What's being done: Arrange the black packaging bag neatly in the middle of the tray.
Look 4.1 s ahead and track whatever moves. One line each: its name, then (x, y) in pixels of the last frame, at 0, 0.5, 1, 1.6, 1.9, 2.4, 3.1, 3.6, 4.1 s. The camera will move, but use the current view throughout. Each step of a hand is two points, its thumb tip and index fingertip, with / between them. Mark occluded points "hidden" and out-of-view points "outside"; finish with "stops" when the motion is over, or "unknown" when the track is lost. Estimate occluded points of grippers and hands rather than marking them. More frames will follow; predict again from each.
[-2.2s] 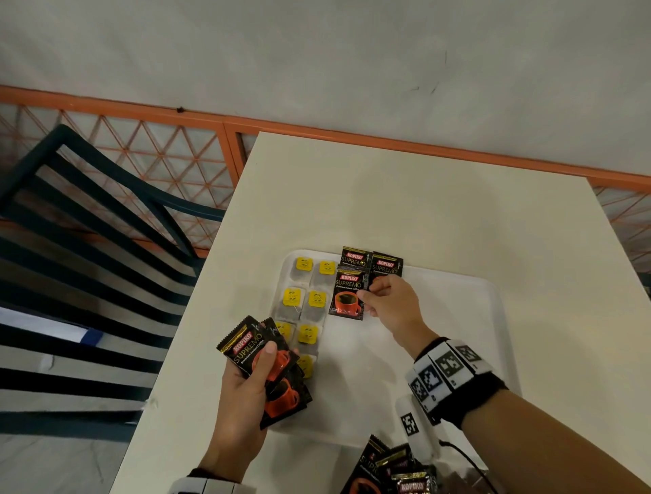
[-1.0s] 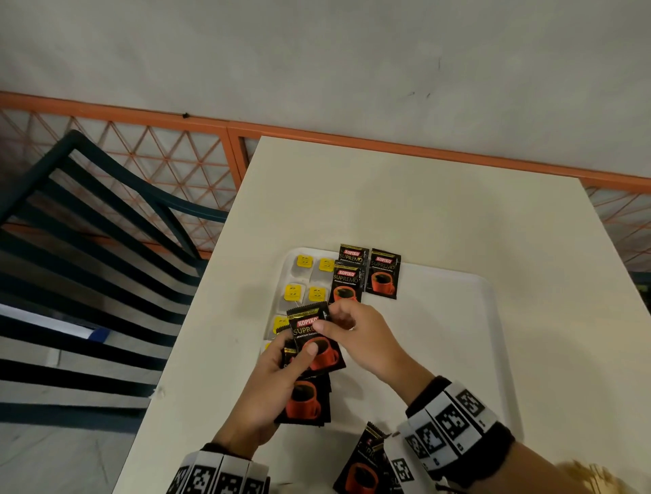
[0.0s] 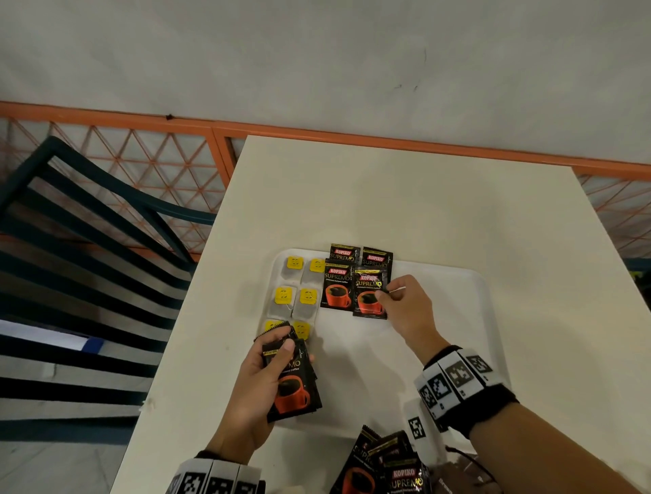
black coffee sachet: (290, 377) (291, 381) (290, 383) (295, 373) (300, 369) (308, 346) (335, 304) (335, 296) (335, 296)
black coffee sachet: hidden hidden hidden hidden hidden (283, 379) (283, 366) (301, 352) (368, 306)
black coffee sachet: hidden hidden hidden hidden hidden hidden (250, 341) (264, 332) (289, 346)
left hand: (292, 342)/(293, 327) (295, 345)/(296, 329) (294, 347)/(295, 331) (297, 337)/(298, 321) (298, 336)/(298, 313) (290, 360)/(274, 319) (273, 358)/(256, 323) (295, 345)/(290, 321) (294, 356)/(295, 330)
right hand: (379, 289)/(387, 288) (381, 289)/(389, 288) (385, 276)/(391, 274) (352, 297)/(357, 301) (299, 378)/(315, 365) (324, 356)/(319, 350) (346, 306)/(355, 304) (311, 357)/(315, 353) (377, 314)/(375, 313)

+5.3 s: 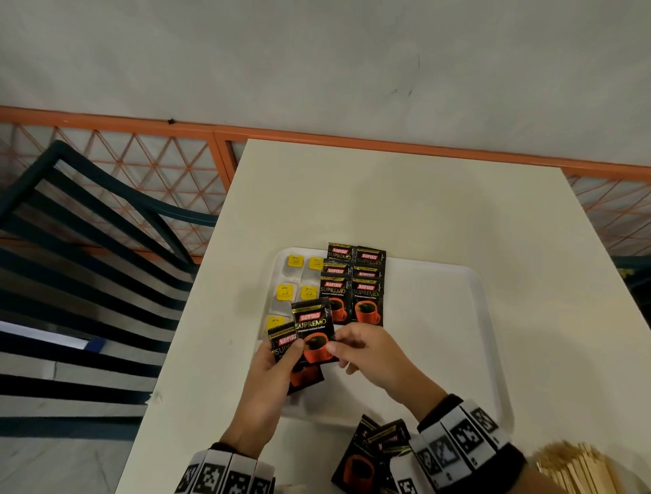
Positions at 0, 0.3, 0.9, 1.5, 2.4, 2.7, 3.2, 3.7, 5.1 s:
black coffee sachet: (315, 331) (332, 320) (329, 320) stops
black coffee sachet: (293, 356) (282, 358) (299, 351) (369, 318) (362, 313) stops
bunch of black coffee sachets: (370, 456) (370, 456) (370, 456) (370, 456) (381, 493) outside outside (282, 479) (294, 391)
black coffee sachet: hidden hidden hidden hidden hidden hidden (395, 474) outside (291, 433)
left hand: (301, 341)/(306, 325) (280, 350)/(286, 331) (297, 346)/(299, 330) (360, 405)/(352, 397) (349, 481)/(347, 487) outside outside outside/(298, 472) (288, 378)/(306, 355)
right hand: (329, 343)/(329, 339) (341, 330)/(344, 328) (336, 320)/(340, 328) (379, 319)/(380, 320) outside/(421, 479) outside/(394, 440) outside/(344, 468) (374, 476)/(376, 438) (281, 423)/(308, 370)

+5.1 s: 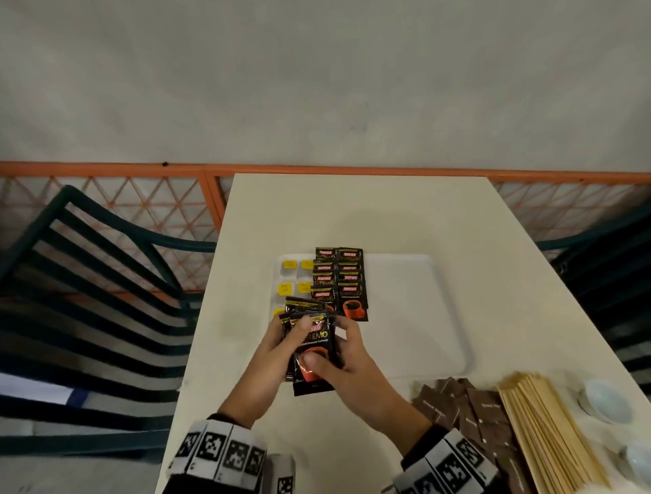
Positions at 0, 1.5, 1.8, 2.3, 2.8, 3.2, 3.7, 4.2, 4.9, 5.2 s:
bunch of black coffee sachets: (308, 344) (265, 346) (273, 347) (291, 345) (279, 349) (277, 350) (284, 351) (305, 346) (303, 345) (313, 343)
black coffee sachet: (314, 355) (344, 308) (352, 302) (354, 289) stops
black coffee sachet: hidden (274, 320) (282, 320) (308, 318) (326, 317) (325, 318) (328, 320) (334, 302) stops
black coffee sachet: hidden hidden hidden hidden (291, 344) (290, 343) (298, 344) (326, 337) (357, 323) (358, 322)
left hand: (308, 318)/(316, 310) (284, 356)/(286, 336) (291, 360)/(291, 339) (314, 355)/(306, 332) (292, 354)/(290, 333) (291, 355)/(284, 334) (298, 355)/(292, 334) (310, 354)/(311, 330) (316, 354)/(310, 336) (327, 352)/(317, 333)
right hand: (305, 356)/(320, 317) (356, 316)/(356, 314) (363, 309)/(366, 307) (314, 336)/(315, 335) (340, 332)/(337, 335) (335, 331)/(339, 325) (335, 323)/(341, 323) (333, 343)/(336, 339) (365, 328)/(372, 323) (363, 315)/(369, 319)

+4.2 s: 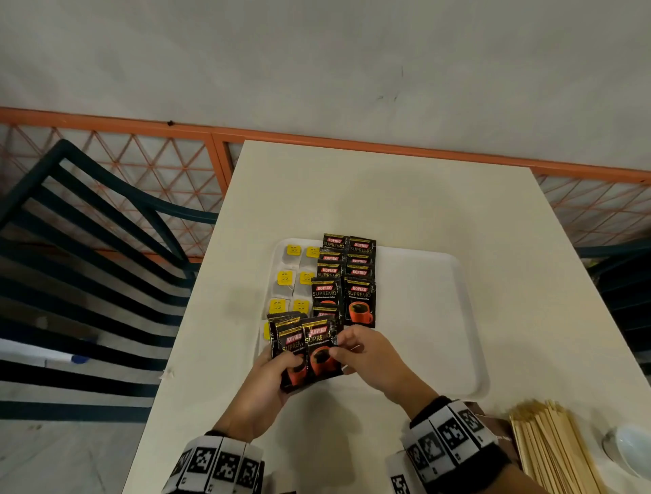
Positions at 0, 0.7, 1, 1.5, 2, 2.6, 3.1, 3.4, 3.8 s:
bunch of black coffee sachets: (297, 351) (294, 350) (307, 349) (310, 340) (316, 344) (320, 350) (320, 352) (321, 354) (337, 356)
black coffee sachet: (321, 347) (358, 329) (360, 331) (358, 317) stops
black coffee sachet: hidden (306, 354) (319, 354) (351, 345) (362, 345) (361, 356) (361, 356) (360, 350) (360, 350)
left hand: (303, 359)/(307, 332) (309, 360)/(305, 338) (321, 359)/(314, 335) (316, 352)/(321, 333) (326, 356)/(318, 337) (314, 349)/(305, 337) (316, 351)/(311, 342) (316, 352)/(323, 340) (335, 362)/(334, 351)
right hand: (330, 348)/(334, 344) (369, 331)/(376, 327) (368, 319)/(374, 324) (358, 350)/(362, 350) (370, 348)/(379, 344) (373, 331)/(381, 322) (369, 341)/(378, 325) (373, 334)/(381, 321) (352, 362)/(354, 353)

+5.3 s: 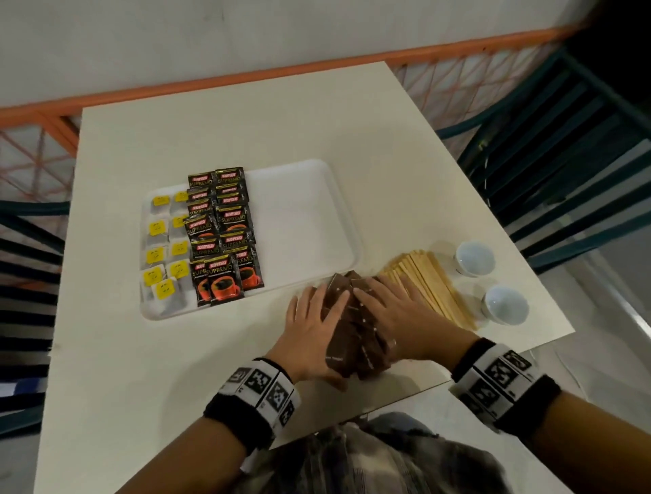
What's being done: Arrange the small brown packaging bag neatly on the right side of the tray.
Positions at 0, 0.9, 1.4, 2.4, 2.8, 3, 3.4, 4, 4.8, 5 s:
bunch of brown sugar packets: (353, 326) (330, 316) (283, 314) (277, 307) (260, 317) (237, 333) (234, 352) (252, 326) (171, 292) (165, 294)
brown sugar packet: hidden hidden hidden hidden hidden hidden hidden hidden (167, 262) (182, 242)
left hand: (350, 381)/(344, 289) (318, 338)/(318, 319) (289, 294)/(283, 284) (285, 285)/(293, 273) (264, 303)/(256, 277) (243, 316)/(233, 289) (237, 336)/(229, 313) (248, 305)/(252, 280) (187, 279)/(174, 242) (177, 284)/(188, 259)
right hand: (368, 359)/(355, 286) (345, 324)/(328, 306) (329, 268)/(319, 262) (292, 308)/(264, 275) (299, 286)/(284, 264) (335, 357)/(293, 309) (316, 332)/(295, 319) (258, 314)/(226, 297) (182, 259)/(184, 254) (198, 239)/(189, 233)

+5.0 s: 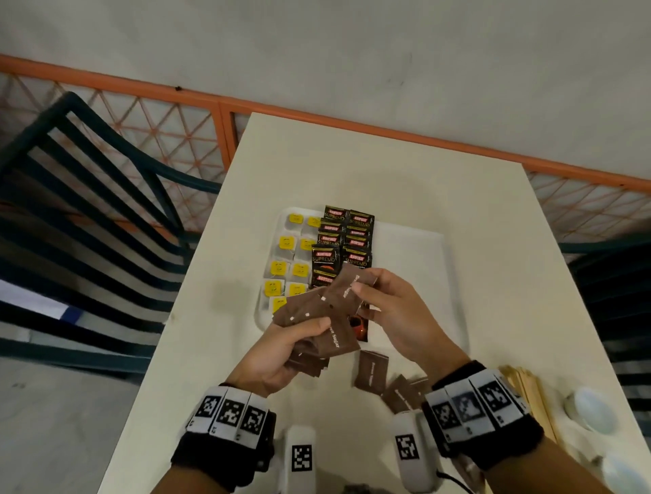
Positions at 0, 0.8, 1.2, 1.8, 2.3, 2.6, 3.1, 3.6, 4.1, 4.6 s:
bunch of brown sugar packets: (315, 328) (298, 297) (301, 281) (303, 282) (334, 262) (336, 257) (328, 260) (313, 265) (314, 268) (328, 265)
brown sugar packet: (349, 287) (407, 249) (397, 234) (389, 223) (398, 204) stops
brown sugar packet: (335, 336) (316, 298) (319, 283) (321, 284) (352, 265) (357, 254) (360, 255) (388, 233) (387, 234) (392, 226)
left hand: (331, 325)/(337, 300) (309, 289)/(314, 281) (316, 273)/(317, 261) (315, 280)/(321, 264) (359, 260)/(347, 252) (358, 240)/(349, 242) (347, 258)/(345, 246) (324, 260)/(330, 250) (325, 264)/(333, 254) (352, 261)/(345, 248)
right hand: (355, 285)/(352, 278) (405, 251)/(398, 243) (396, 245)/(397, 231) (394, 228)/(399, 213) (359, 235)/(363, 246) (352, 253)/(357, 250) (366, 253)/(362, 233) (397, 240)/(397, 236) (396, 236)/(400, 234) (387, 233)/(388, 235)

